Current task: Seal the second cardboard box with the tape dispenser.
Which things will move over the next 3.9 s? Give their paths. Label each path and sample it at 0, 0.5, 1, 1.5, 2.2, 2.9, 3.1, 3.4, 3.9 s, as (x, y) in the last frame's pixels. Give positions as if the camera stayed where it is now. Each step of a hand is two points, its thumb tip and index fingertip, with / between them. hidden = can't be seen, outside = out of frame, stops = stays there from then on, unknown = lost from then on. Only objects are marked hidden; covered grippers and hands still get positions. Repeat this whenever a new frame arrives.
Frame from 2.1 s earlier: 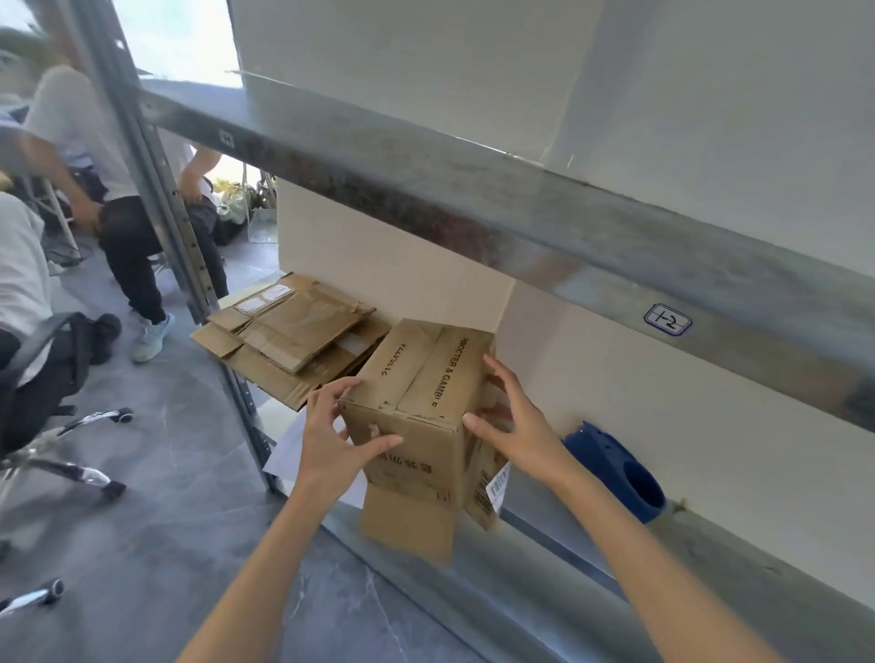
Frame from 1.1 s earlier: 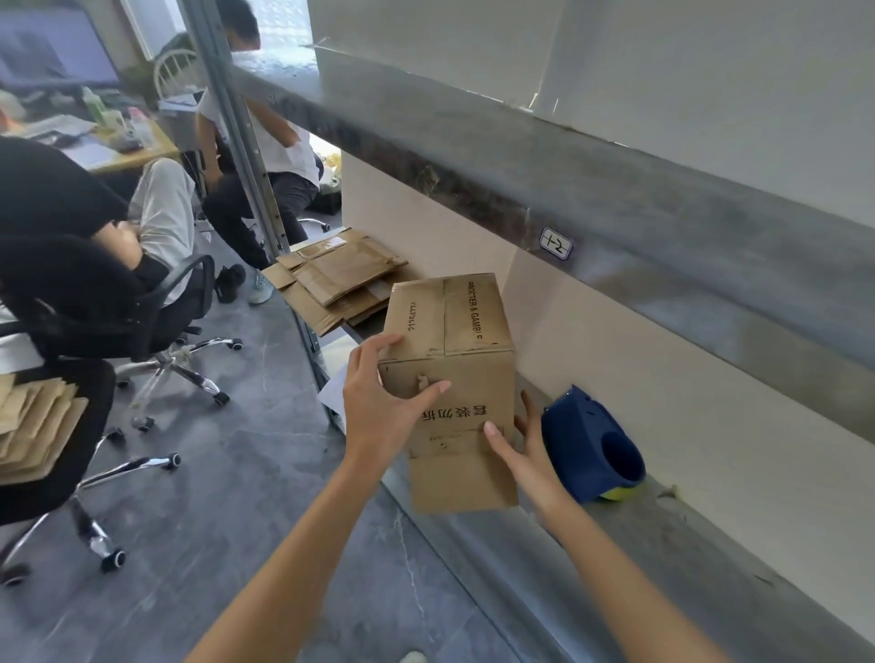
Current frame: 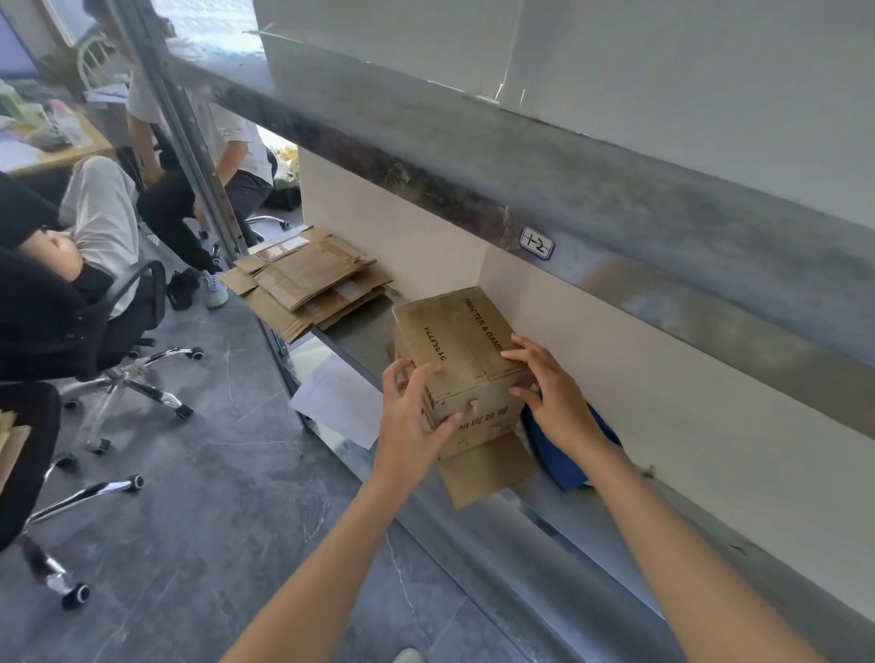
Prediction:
blue tape dispenser: (565, 454) (565, 454) (565, 431) (561, 430) (614, 425) (533, 431) (509, 436) (502, 441) (561, 452)
left hand: (463, 413)/(442, 368) (438, 415)/(416, 350) (411, 426)/(388, 366) (404, 451)/(392, 389) (413, 396)/(411, 348) (445, 392)/(492, 363) (422, 392)/(460, 383) (423, 385)/(445, 375) (411, 399)/(428, 369)
right hand: (512, 389)/(503, 356) (519, 395)/(540, 337) (547, 449)/(569, 401) (555, 449)/(567, 386) (601, 436)/(611, 381) (531, 460)/(511, 390) (512, 460)/(492, 391) (505, 453)/(481, 382) (561, 466)/(535, 396)

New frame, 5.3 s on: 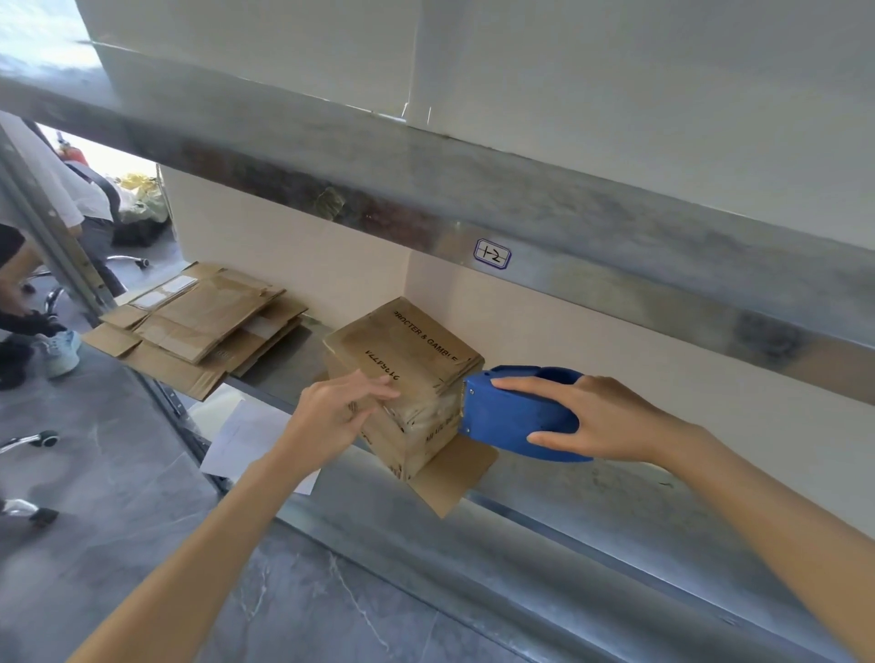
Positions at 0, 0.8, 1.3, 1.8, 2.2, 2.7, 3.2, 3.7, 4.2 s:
brown Procter & Gamble cardboard box: (406, 387) (408, 379) (414, 383) (387, 398) (390, 392) (399, 399) (390, 408) stops
blue tape dispenser: (525, 411) (520, 399) (540, 405) (482, 414) (486, 405) (503, 420) (506, 428) (572, 405) (543, 411)
left hand: (377, 408)/(393, 395) (407, 432)/(415, 393) (410, 442)/(405, 398) (365, 451)/(372, 394) (377, 439)/(375, 390) (377, 438)/(376, 389) (377, 441)/(374, 393) (368, 451)/(367, 402) (363, 457)/(361, 409)
right hand: (528, 429)/(501, 375) (527, 426)/(500, 370) (515, 427)/(487, 378) (458, 434)/(422, 396) (460, 433)/(428, 391) (461, 448)/(433, 401) (475, 431)/(442, 396) (534, 403)/(507, 366) (512, 406)/(487, 372)

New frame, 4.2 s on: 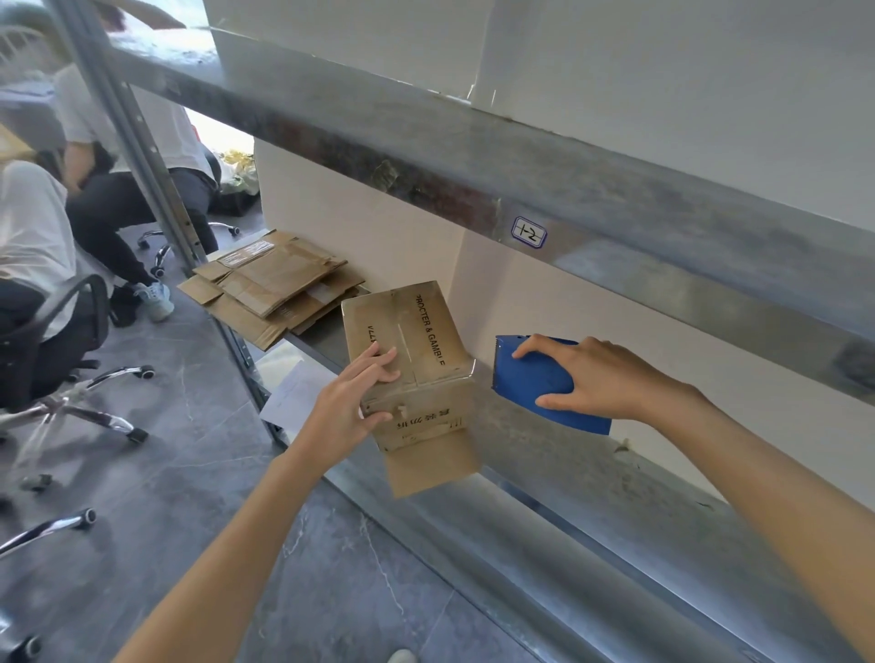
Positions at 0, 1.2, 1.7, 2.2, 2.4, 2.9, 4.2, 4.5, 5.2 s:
blue tape dispenser: (550, 383) (526, 399) (541, 398) (545, 379) stops
left hand: (393, 419)/(397, 375) (395, 416)/(397, 372) (395, 414)/(396, 372) (416, 408)/(404, 371) (412, 399)/(400, 370) (428, 382)/(409, 362) (384, 370)/(388, 351) (371, 376)/(386, 354) (371, 380)/(387, 353)
right hand: (541, 392)/(520, 355) (515, 418)/(527, 375) (521, 419)/(536, 375) (485, 376)/(496, 325) (439, 390)/(437, 328) (434, 372)/(443, 341) (454, 353)/(446, 339) (461, 357)/(447, 338) (472, 362)/(449, 336)

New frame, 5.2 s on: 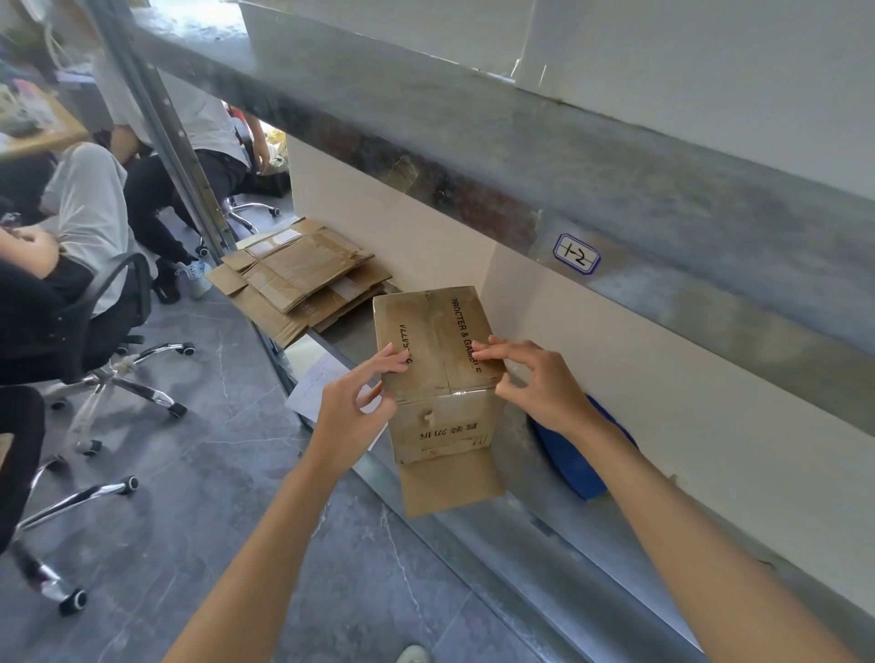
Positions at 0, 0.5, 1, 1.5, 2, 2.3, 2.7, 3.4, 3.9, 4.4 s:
left hand: (386, 396)/(405, 369) (384, 399)/(405, 372) (371, 398)/(400, 374) (382, 398)/(397, 378) (382, 379)/(399, 371) (394, 384)/(404, 371) (429, 400)/(409, 368) (434, 395)/(411, 366) (420, 405)/(409, 373) (415, 419)/(408, 370)
right hand: (500, 382)/(475, 351) (501, 371)/(475, 350) (508, 373)/(473, 356) (486, 370)/(469, 360) (492, 364)/(470, 360) (490, 368)/(473, 358) (469, 398)/(470, 352) (453, 382)/(471, 361) (471, 400)/(468, 361) (485, 402)/(469, 357)

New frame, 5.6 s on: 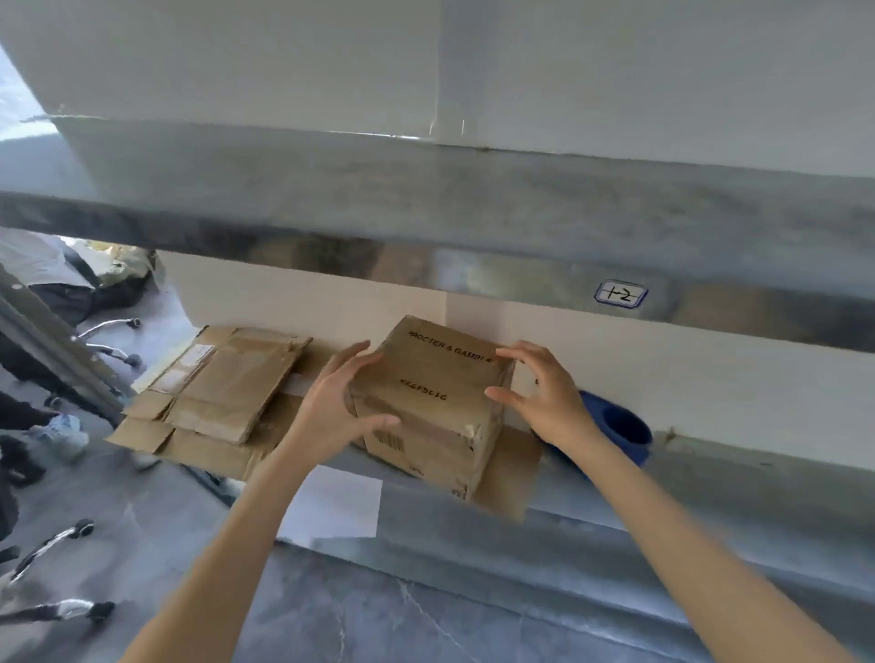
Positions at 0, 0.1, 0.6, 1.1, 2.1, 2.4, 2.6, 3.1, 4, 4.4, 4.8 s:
left hand: (404, 419)/(386, 352) (401, 416)/(386, 347) (423, 430)/(390, 358) (426, 437)/(397, 346) (427, 374)/(407, 321) (427, 377)/(408, 322) (427, 378)/(410, 324) (427, 379)/(411, 327) (384, 430)/(366, 379) (397, 464)/(375, 414) (375, 474)/(353, 394)
right hand: (484, 391)/(494, 354) (492, 384)/(505, 354) (422, 426)/(494, 346) (427, 424)/(492, 350) (457, 362)/(515, 331) (446, 375)/(514, 332) (447, 375)/(516, 332) (450, 374)/(511, 329) (523, 435)/(521, 406) (486, 482)/(511, 427) (470, 482)/(507, 416)

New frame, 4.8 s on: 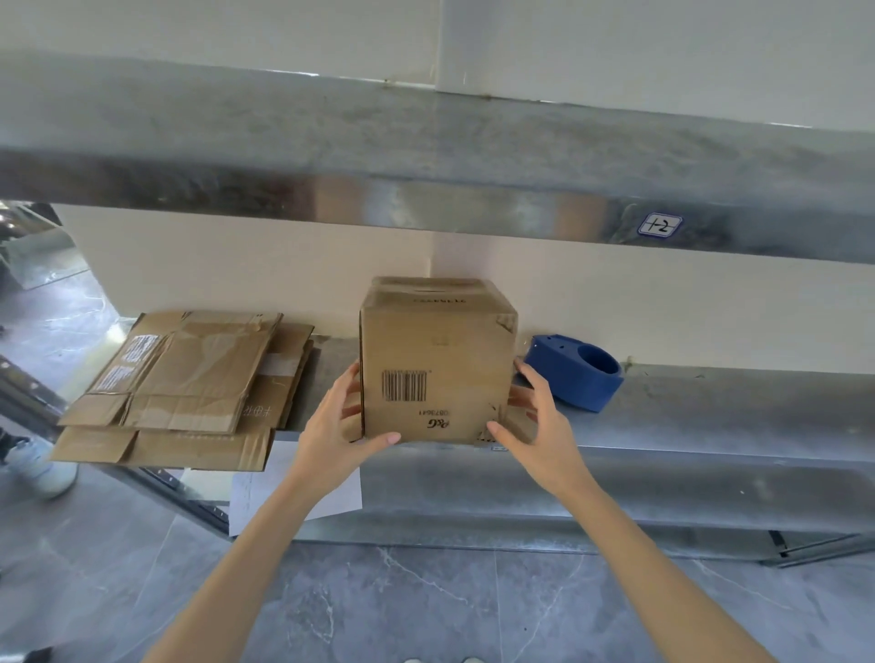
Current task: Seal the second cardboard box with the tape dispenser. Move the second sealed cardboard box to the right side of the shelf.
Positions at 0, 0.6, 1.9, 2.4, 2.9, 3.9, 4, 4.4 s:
brown Procter & Gamble cardboard box: (437, 362) (427, 393) (429, 386) (442, 368) (444, 376) (445, 361) (445, 363) (433, 370)
left hand: (397, 435)/(361, 361) (376, 459)/(352, 376) (394, 456)/(343, 387) (403, 383)/(350, 304) (410, 404)/(358, 307) (422, 421)/(386, 318) (427, 409)/(385, 310) (419, 391)/(371, 293)
right hand: (488, 426)/(517, 360) (482, 436)/(496, 372) (498, 391)/(513, 370) (495, 351)/(528, 299) (488, 344)/(493, 306) (471, 323)/(496, 261) (470, 325)/(499, 262) (466, 343)/(492, 276)

